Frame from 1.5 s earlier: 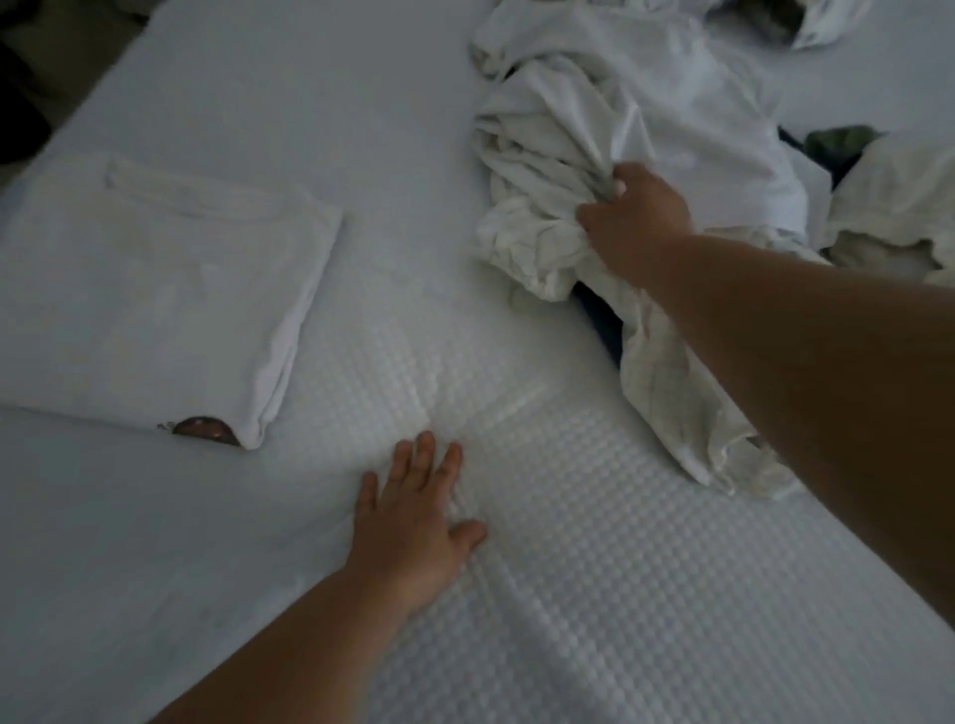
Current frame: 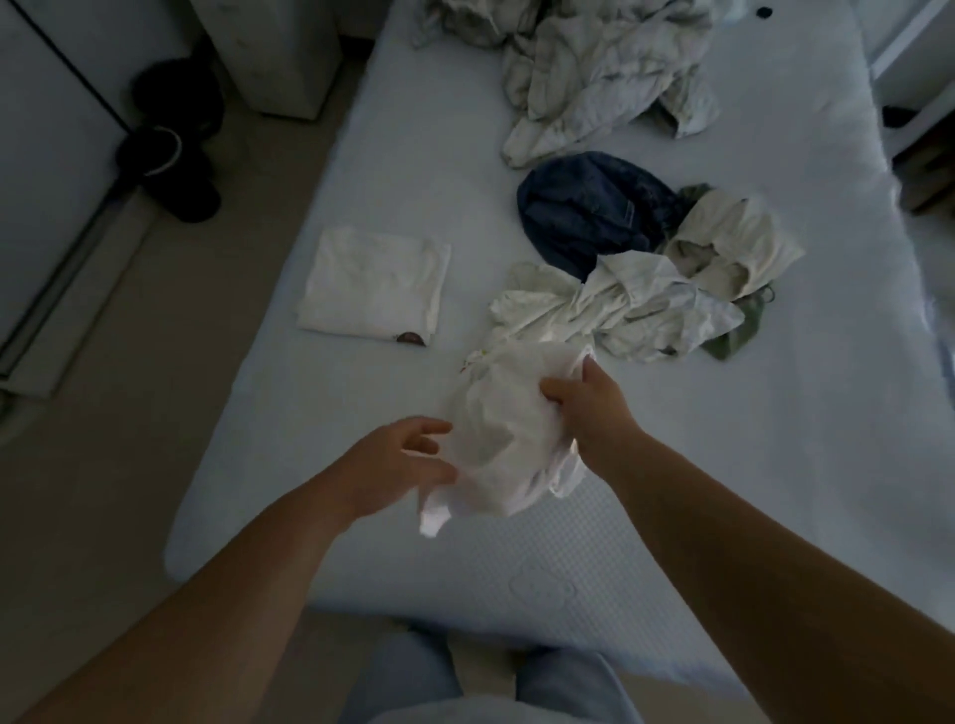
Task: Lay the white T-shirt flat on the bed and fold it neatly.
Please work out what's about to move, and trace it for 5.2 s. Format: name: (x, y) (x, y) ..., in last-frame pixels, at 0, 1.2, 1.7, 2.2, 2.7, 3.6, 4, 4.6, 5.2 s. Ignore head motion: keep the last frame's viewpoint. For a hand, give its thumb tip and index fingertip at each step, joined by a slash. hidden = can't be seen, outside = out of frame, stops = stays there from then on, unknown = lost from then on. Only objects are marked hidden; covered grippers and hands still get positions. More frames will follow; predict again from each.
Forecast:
white T-shirt: (507, 430) (522, 463) (517, 537) (650, 559) (585, 532) (816, 497) (828, 603) (648, 600) (860, 550)
left hand: (461, 467)/(460, 426) (555, 428)/(592, 370) (468, 392)/(477, 375) (737, 489)/(673, 429) (646, 392)/(642, 394) (590, 344)/(609, 359) (806, 339)/(884, 371) (599, 439)/(622, 450) (691, 294)/(742, 310)
right hand: (539, 387)/(543, 359) (583, 401)/(586, 339) (541, 453)/(557, 448) (622, 335)/(616, 369) (614, 532)/(601, 494) outside (903, 505)/(931, 408) (821, 534)/(845, 547) outside

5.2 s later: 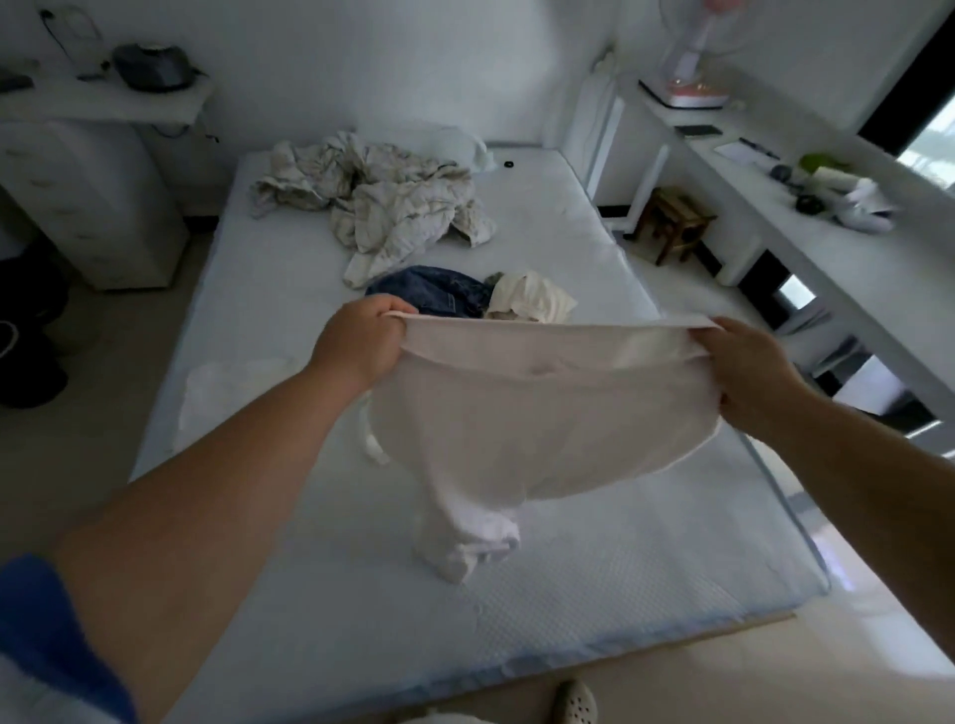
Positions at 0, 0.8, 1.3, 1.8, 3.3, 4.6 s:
white T-shirt: (522, 418) (741, 417) (772, 454) (772, 448) (671, 415) (638, 415)
left hand: (395, 314)/(420, 315) (616, 308)/(640, 306) (631, 366)/(617, 324) (655, 338)/(651, 337) (547, 337)/(550, 343) (460, 238)/(440, 277)
right hand: (680, 329)/(668, 330) (897, 303)/(893, 279) (878, 342)/(923, 293) (864, 354)/(866, 348) (900, 350)/(872, 345) (886, 373)/(878, 381)

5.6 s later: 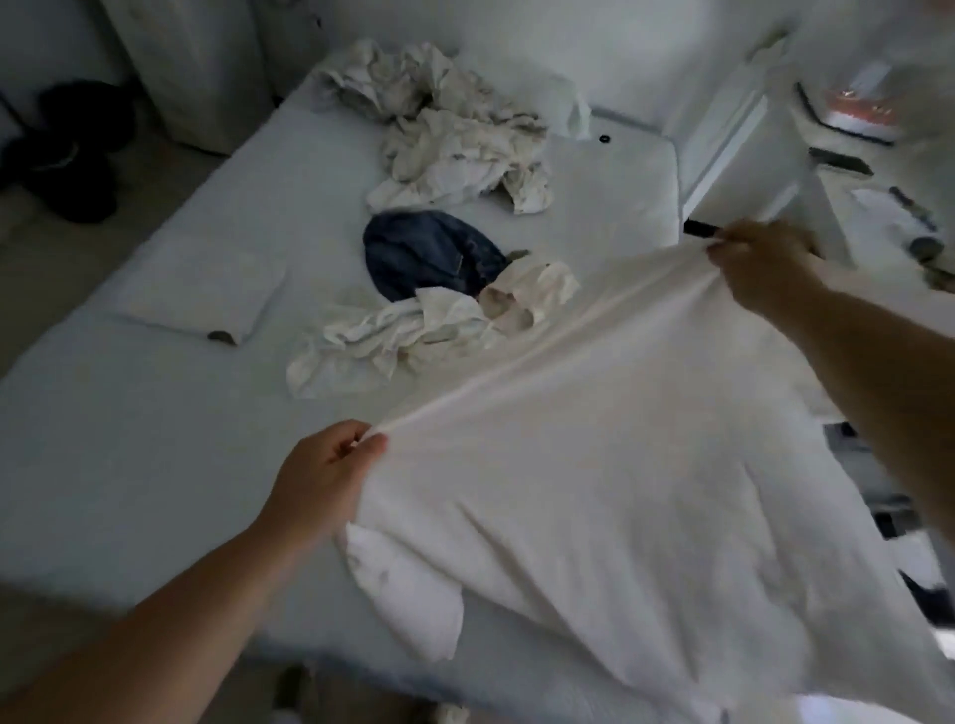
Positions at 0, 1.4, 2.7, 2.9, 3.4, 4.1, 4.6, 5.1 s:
white T-shirt: (642, 485) (250, 454) (338, 464) (354, 456) (421, 416) (474, 438) (454, 464) (468, 485)
left hand: (401, 430)/(386, 461) (97, 470)/(99, 486) (419, 521)/(417, 506) (442, 480)/(439, 464) (529, 439)/(529, 429) (551, 404)/(548, 395) (559, 407)/(558, 408) (572, 411)/(566, 411)
right hand: (726, 246)/(717, 248) (229, 335)/(240, 328) (513, 505)/(529, 500) (522, 488)/(529, 495) (551, 432)/(555, 434) (567, 405)/(574, 397) (524, 475)/(523, 455) (543, 542)/(528, 548)

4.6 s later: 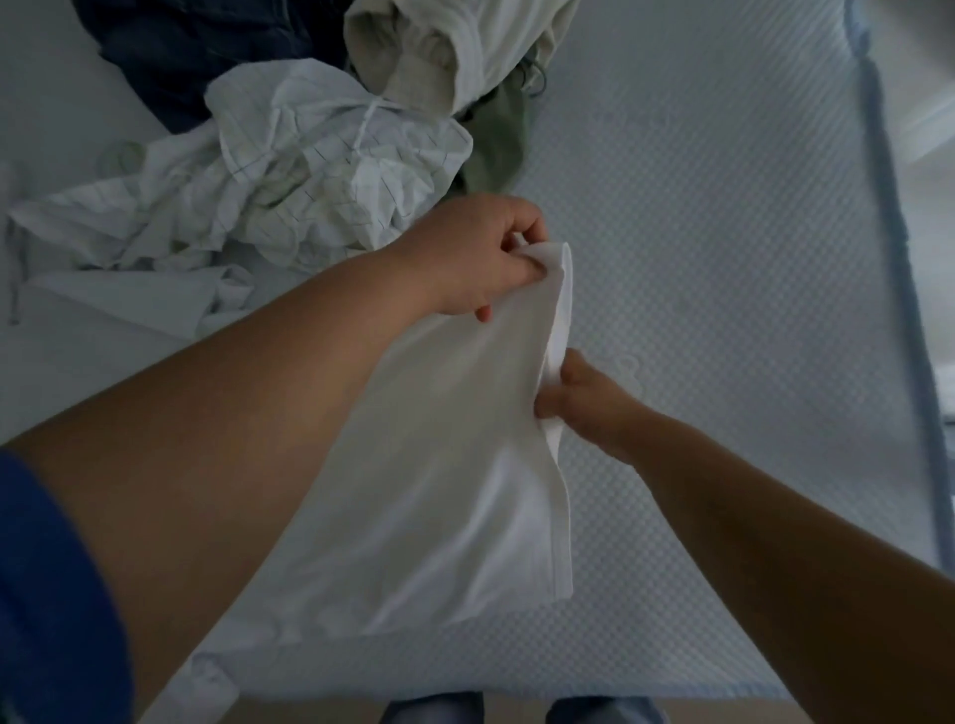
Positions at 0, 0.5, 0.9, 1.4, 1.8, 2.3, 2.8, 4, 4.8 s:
white T-shirt: (358, 478) (399, 502) (452, 501) (486, 508) (415, 422) (377, 493) (363, 575) (233, 622) (210, 600)
left hand: (549, 261)/(545, 266) (588, 246)/(572, 253) (599, 247)/(587, 275) (628, 229)/(628, 239) (596, 388)/(599, 357) (478, 648)/(487, 621) (403, 714)/(403, 690) outside outside
right hand: (525, 409)/(511, 372) (587, 555)/(564, 553) (560, 628)/(552, 580) (659, 548)/(651, 563) (659, 562)/(668, 555) (629, 673)/(638, 656) (656, 707)/(672, 700) outside outside

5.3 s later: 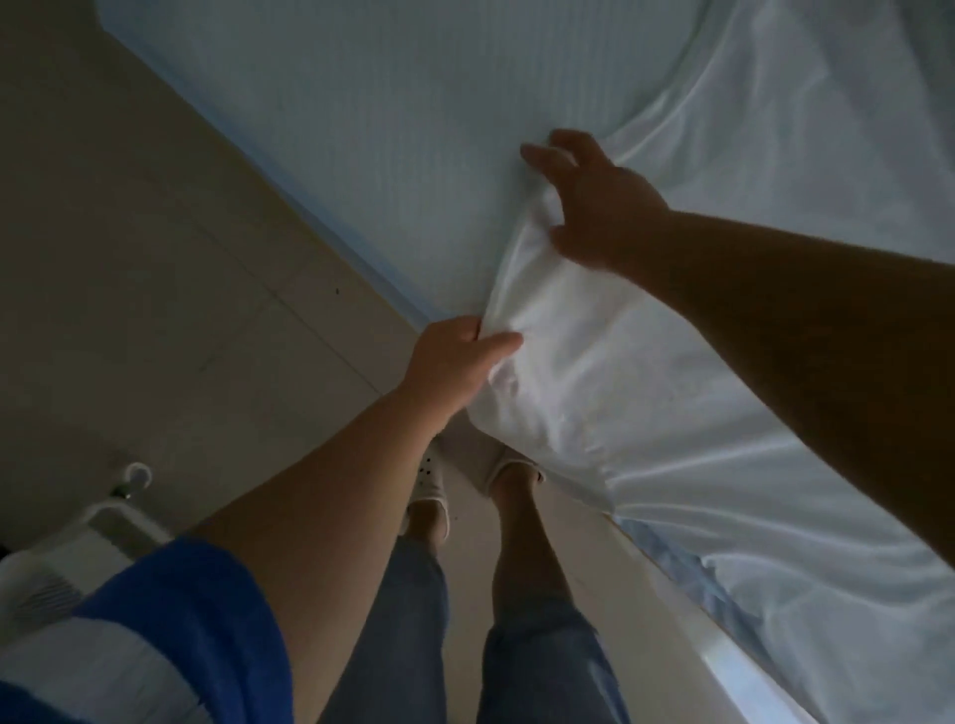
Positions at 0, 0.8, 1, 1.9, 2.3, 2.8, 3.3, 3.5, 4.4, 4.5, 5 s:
white T-shirt: (761, 358) (679, 288) (682, 292) (647, 297) (685, 312) (826, 324) (826, 324) (826, 294) (837, 162) (848, 164) (808, 263)
left hand: (519, 332)/(505, 352) (382, 257)/(372, 317) (383, 276)/(362, 336) (358, 350)/(358, 355) (320, 370)/(318, 377) (589, 238)/(580, 235) (884, 40)/(838, 59) (894, 10)/outside outside outside (833, 2)/(788, 29)
right hand: (553, 221)/(527, 148) (505, 19)/(509, 8) (509, 61)/(518, 3) (461, 399)/(467, 401) (460, 457)/(454, 481) (687, 408)/(694, 417) outside outside outside outside (875, 121)/(878, 154)

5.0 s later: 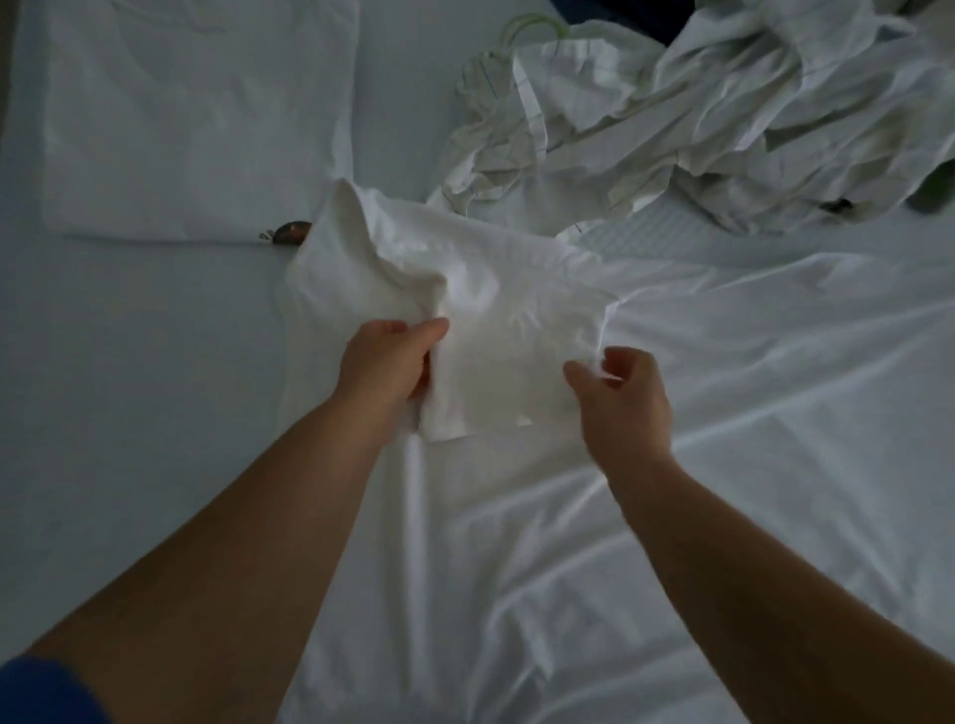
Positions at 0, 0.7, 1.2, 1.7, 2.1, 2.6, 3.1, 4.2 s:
white T-shirt: (612, 493) (635, 518) (637, 526) (671, 516) (700, 518) (723, 497) (733, 473) (746, 447)
left hand: (455, 320)/(445, 343) (384, 446)/(378, 469) (617, 465)/(599, 420) (614, 444)/(600, 423) (657, 387)/(622, 392) (660, 270)/(632, 269) (680, 175)/(640, 188) (669, 180)/(620, 201)
right hand: (563, 358)/(592, 349) (516, 496)/(523, 497) (780, 435)/(785, 443) (903, 317)/(920, 329) outside outside outside outside

